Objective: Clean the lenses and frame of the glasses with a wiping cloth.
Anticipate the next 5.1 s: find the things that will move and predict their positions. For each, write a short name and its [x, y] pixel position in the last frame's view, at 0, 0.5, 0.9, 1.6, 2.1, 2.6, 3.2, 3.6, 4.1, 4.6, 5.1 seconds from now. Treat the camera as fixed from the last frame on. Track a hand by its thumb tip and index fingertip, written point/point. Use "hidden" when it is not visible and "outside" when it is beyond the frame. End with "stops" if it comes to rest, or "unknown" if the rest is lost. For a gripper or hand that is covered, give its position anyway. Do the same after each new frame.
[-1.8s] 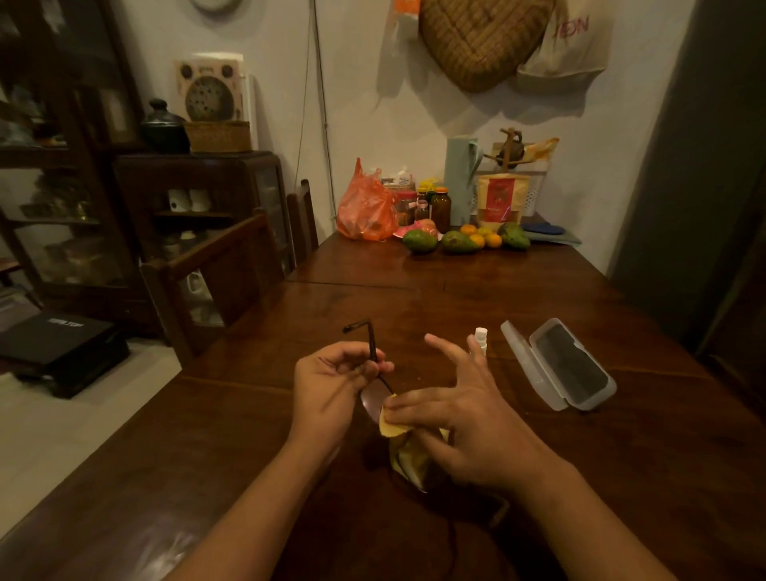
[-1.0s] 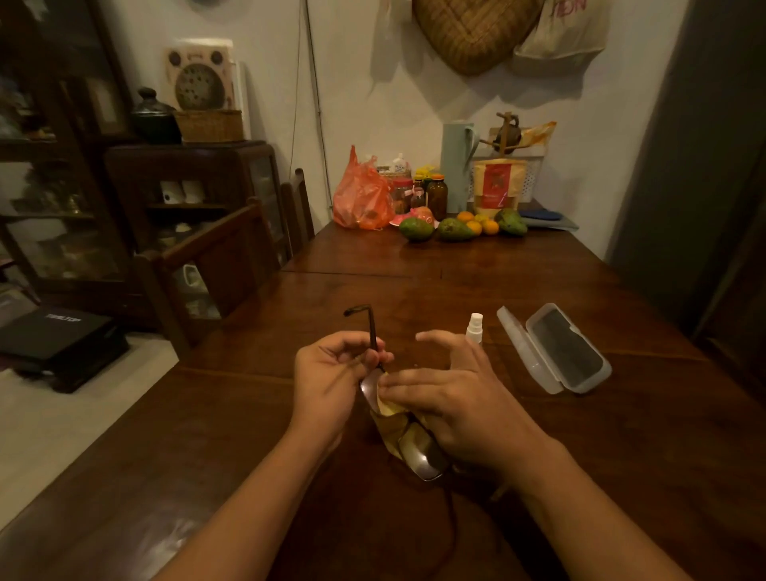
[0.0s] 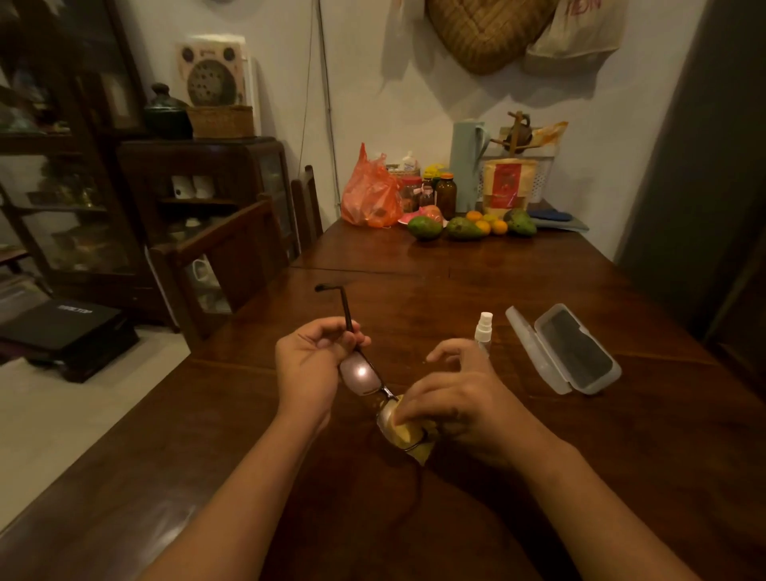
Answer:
dark-framed glasses: [381, 393] [365, 392] [371, 395] [364, 391] [359, 394] [360, 395] [365, 395] [359, 396] [367, 386] [370, 395] [350, 403]
yellow wiping cloth: [412, 436] [386, 427] [389, 431] [385, 420] [376, 430] [380, 430] [383, 427] [385, 430] [424, 406] [449, 389] [447, 390]
left hand: [351, 336]/[355, 324] [340, 330]/[345, 323] [346, 333]/[349, 326] [343, 332]/[346, 324] [345, 333]/[346, 326] [336, 332]/[335, 325] [337, 333]/[338, 324] [336, 332]/[337, 323] [329, 342]/[336, 332] [316, 369]/[329, 360] [285, 393]/[306, 388]
right hand: [416, 425]/[397, 389] [413, 442]/[373, 417] [413, 448]/[365, 418] [408, 440]/[370, 405] [400, 445]/[357, 422] [396, 455]/[371, 437] [403, 445]/[379, 429] [396, 455]/[370, 441] [445, 388]/[431, 368] [470, 341]/[465, 333] [461, 352]/[452, 342]

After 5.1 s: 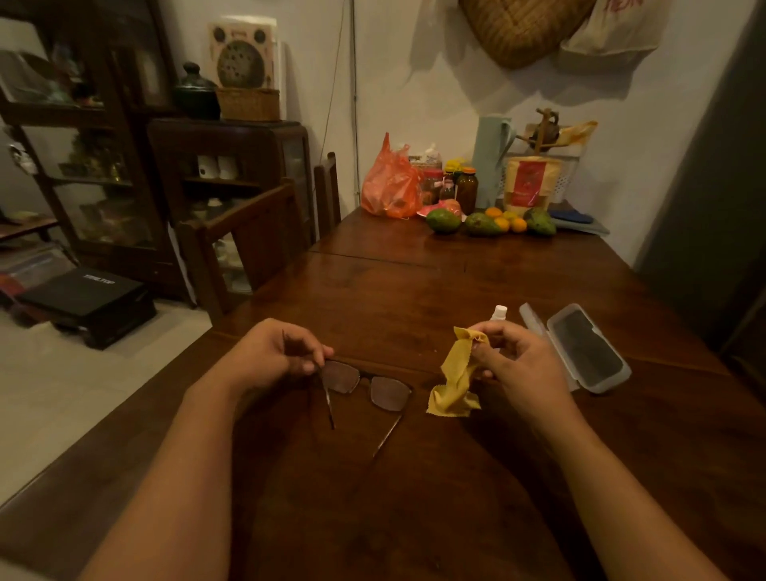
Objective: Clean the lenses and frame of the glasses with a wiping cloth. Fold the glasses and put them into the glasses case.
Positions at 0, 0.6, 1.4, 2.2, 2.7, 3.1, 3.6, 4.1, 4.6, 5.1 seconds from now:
dark-framed glasses: [364, 381] [354, 391] [340, 393] [356, 382] stops
yellow wiping cloth: [457, 376] [448, 383] [442, 376] [541, 359] [595, 314] [573, 301] [582, 311] [578, 336] [571, 355] [571, 355]
left hand: [302, 369]/[322, 365] [320, 373]/[327, 362] [330, 365]/[345, 338] [447, 342]/[439, 282] [487, 380]/[471, 346] [485, 378]/[461, 344] [487, 375]/[463, 342] [487, 378]/[464, 344] [471, 379]/[459, 351] [368, 338]/[379, 307]
right hand: [473, 342]/[466, 331] [452, 356]/[444, 347] [444, 350]/[437, 350] [548, 302]/[535, 300] [604, 260]/[603, 258] [581, 261]/[581, 256] [582, 259]/[582, 261] [569, 297]/[567, 289] [534, 319]/[523, 298] [433, 403]/[415, 373]

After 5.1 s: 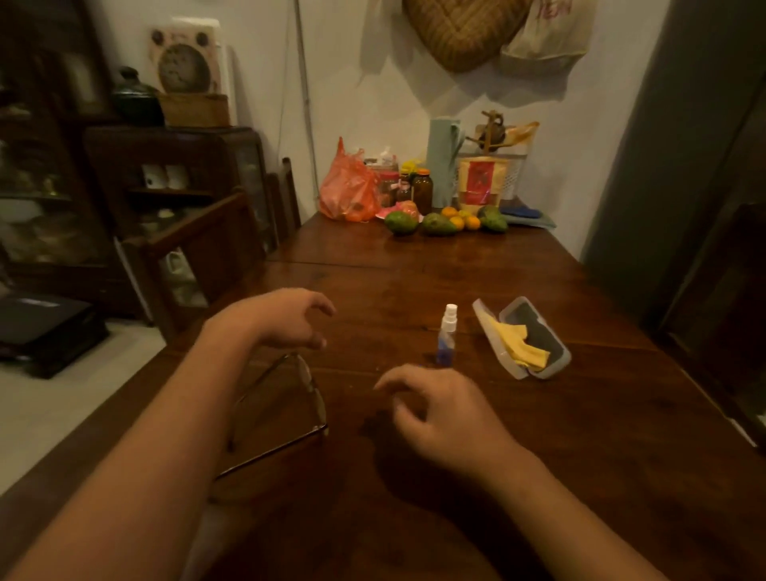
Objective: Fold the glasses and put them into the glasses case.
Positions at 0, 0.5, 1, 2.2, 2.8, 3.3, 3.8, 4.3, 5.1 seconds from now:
dark-framed glasses: [311, 391] [320, 383] [339, 386] [346, 386] [370, 393] [441, 391] [584, 317] [552, 315] [561, 327]
translucent plastic glasses case: [524, 339] [524, 339] [524, 339] [524, 339] [524, 339] [524, 339] [533, 334] [537, 340] [556, 351]
left hand: [325, 347]/[335, 314] [269, 376]/[298, 352] [276, 396]/[290, 382] [327, 388]/[337, 356] [311, 376]/[320, 350] [366, 364]/[380, 358] [532, 351]/[514, 323] [516, 335]/[508, 306] [551, 337]/[538, 313]
right hand: [388, 405]/[370, 378] [329, 437]/[329, 422] [367, 403]/[360, 396] [346, 405]/[361, 379] [370, 422]/[383, 398] [442, 424]/[451, 405] [577, 333]/[596, 343] [533, 320]/[551, 329] [546, 312]/[560, 325]

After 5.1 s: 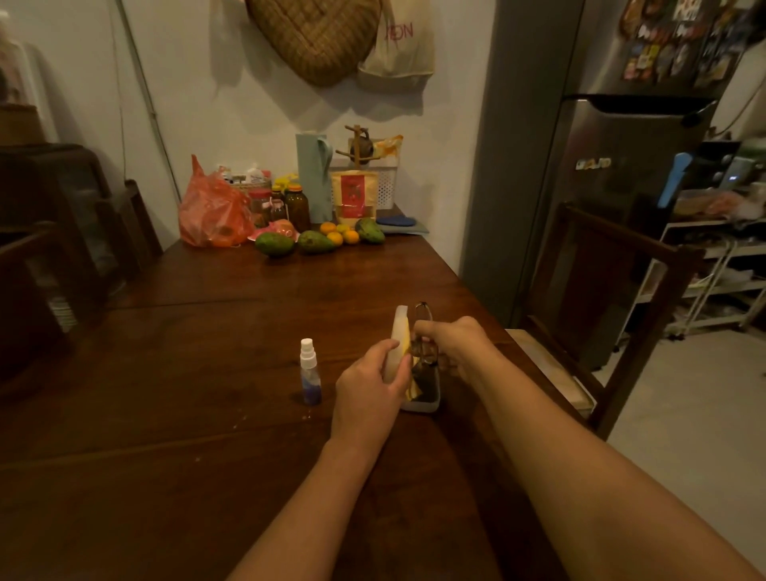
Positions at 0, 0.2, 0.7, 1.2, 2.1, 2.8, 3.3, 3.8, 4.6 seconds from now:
dark-framed glasses: [425, 339] [420, 341] [428, 348] [429, 372] [438, 374] [441, 378] hidden hidden hidden
yellow wiping cloth: [409, 365] [409, 365] [409, 365] [409, 365] [425, 362] [417, 386] hidden hidden hidden
translucent plastic glasses case: [414, 369] [416, 367] [418, 369] [420, 371] [428, 367] [430, 375] [429, 375] [424, 376] [418, 360]
left hand: [409, 356]/[397, 332] [410, 357]/[401, 337] [413, 355]/[398, 334] [415, 357]/[403, 334] [415, 364]/[404, 337] [409, 384]/[412, 363] [407, 385]/[411, 368] [391, 387]/[406, 362] [397, 385]/[397, 341]
right hand: [410, 326]/[425, 335] [404, 328]/[419, 337] [407, 344]/[432, 344] [415, 353]/[427, 354] [454, 339]/[456, 340] [448, 336]/[459, 346] [452, 361]/[448, 362] [458, 380]/[450, 383] [435, 373]/[428, 350]

